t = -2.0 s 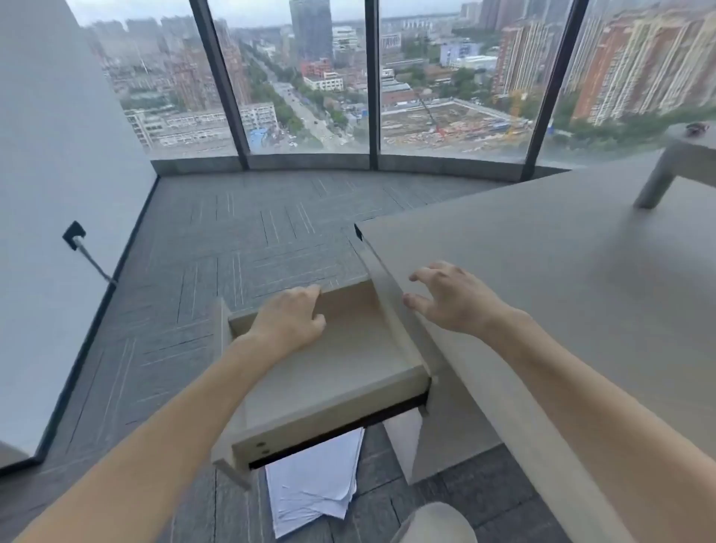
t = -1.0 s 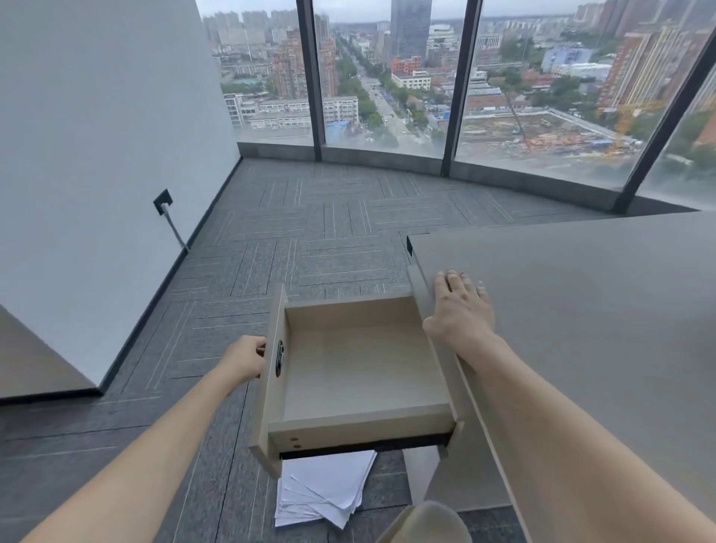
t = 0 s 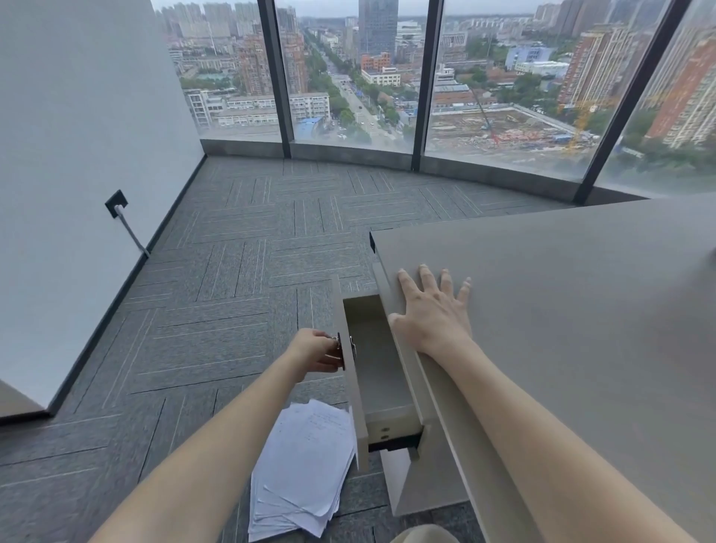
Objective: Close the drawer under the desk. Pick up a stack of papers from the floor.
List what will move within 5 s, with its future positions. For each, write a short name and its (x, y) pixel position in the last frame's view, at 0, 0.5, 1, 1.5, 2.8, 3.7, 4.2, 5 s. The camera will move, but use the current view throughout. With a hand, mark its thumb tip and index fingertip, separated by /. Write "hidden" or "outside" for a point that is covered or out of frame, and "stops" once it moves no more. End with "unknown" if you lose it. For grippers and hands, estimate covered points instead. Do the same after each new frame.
beige drawer with black lock: (371, 369) (382, 368) (392, 363) (395, 359) (393, 350) stops
left hand: (335, 345)/(338, 348) (364, 341)/(365, 346) (387, 337)/(385, 342) (385, 336)/(386, 341) (323, 335)/(315, 352) (185, 426)/(175, 439) (226, 409)/(226, 413) (260, 432)/(260, 446)
right hand: (395, 312)/(403, 268) (395, 314)/(403, 268) (395, 313)/(402, 267) (397, 314)/(401, 267) (394, 319)/(403, 286) (260, 409)/(268, 382) (281, 392)/(286, 384) (318, 455)/(330, 449)

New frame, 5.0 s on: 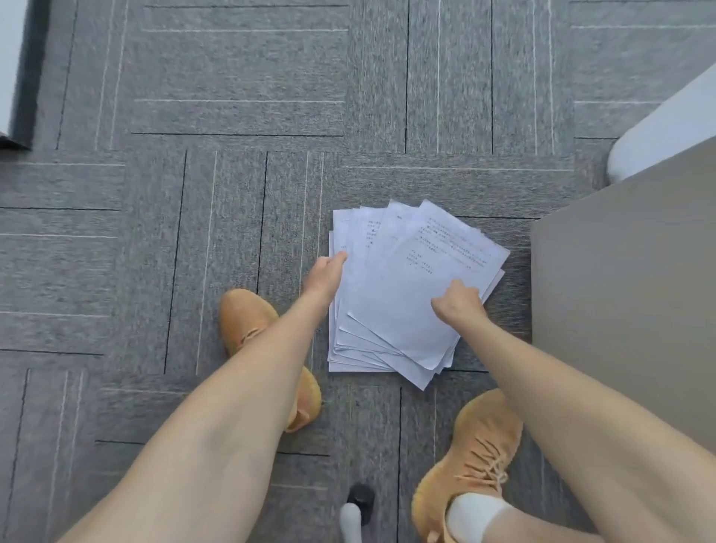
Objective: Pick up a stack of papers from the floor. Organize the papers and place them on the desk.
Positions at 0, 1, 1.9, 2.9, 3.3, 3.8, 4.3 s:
stack of white printed papers: (409, 291) (401, 285) (399, 283) (382, 233) outside hidden hidden
left hand: (349, 253)/(346, 268) (341, 272)/(341, 261) (358, 283)/(348, 255) (340, 241)/(338, 232) outside unknown
right hand: (440, 301)/(452, 290) (463, 277)/(471, 265) (452, 291)/(441, 284) (434, 237)/(431, 227) outside unknown

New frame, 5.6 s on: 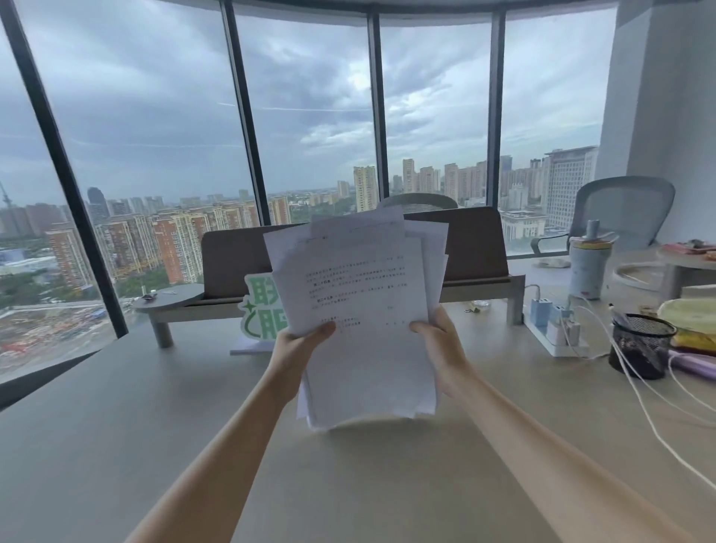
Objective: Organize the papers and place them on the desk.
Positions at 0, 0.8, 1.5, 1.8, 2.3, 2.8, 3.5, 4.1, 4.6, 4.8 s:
stack of white printed papers: (360, 319) (359, 328) (364, 336) (365, 343) (366, 344) (353, 310) (347, 329) (327, 351) (261, 356) (216, 370)
left hand: (336, 330)/(333, 324) (331, 325)/(331, 319) (337, 338)/(335, 331) (340, 340)/(341, 335) (343, 363)/(344, 356) (329, 330)/(327, 341) (325, 365)/(325, 366) (304, 378)/(307, 377) (224, 376)/(231, 377) (152, 381)/(179, 387)
right hand: (413, 331)/(406, 314) (393, 303)/(400, 284) (394, 269)/(423, 220) (404, 268)/(402, 251) (397, 282)/(418, 253) (393, 321)/(399, 310) (389, 364)/(389, 341) (370, 354)/(366, 355) (319, 346)/(309, 357) (282, 355)/(267, 360)

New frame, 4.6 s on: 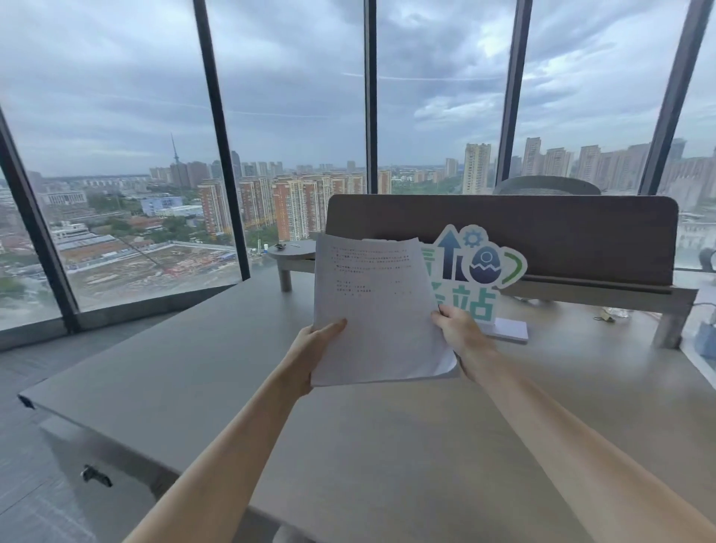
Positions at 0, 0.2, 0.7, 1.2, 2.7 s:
stack of white printed papers: (378, 313) (339, 317) (246, 344) (234, 332) (242, 317)
left hand: (346, 323)/(350, 326) (292, 313)/(309, 323) (196, 349)/(204, 352) (195, 330)/(197, 330) (202, 308)/(210, 309)
right hand: (433, 317)/(421, 325) (396, 317)/(381, 319) (297, 342)/(288, 339) (273, 329)/(266, 323) (264, 316)/(262, 319)

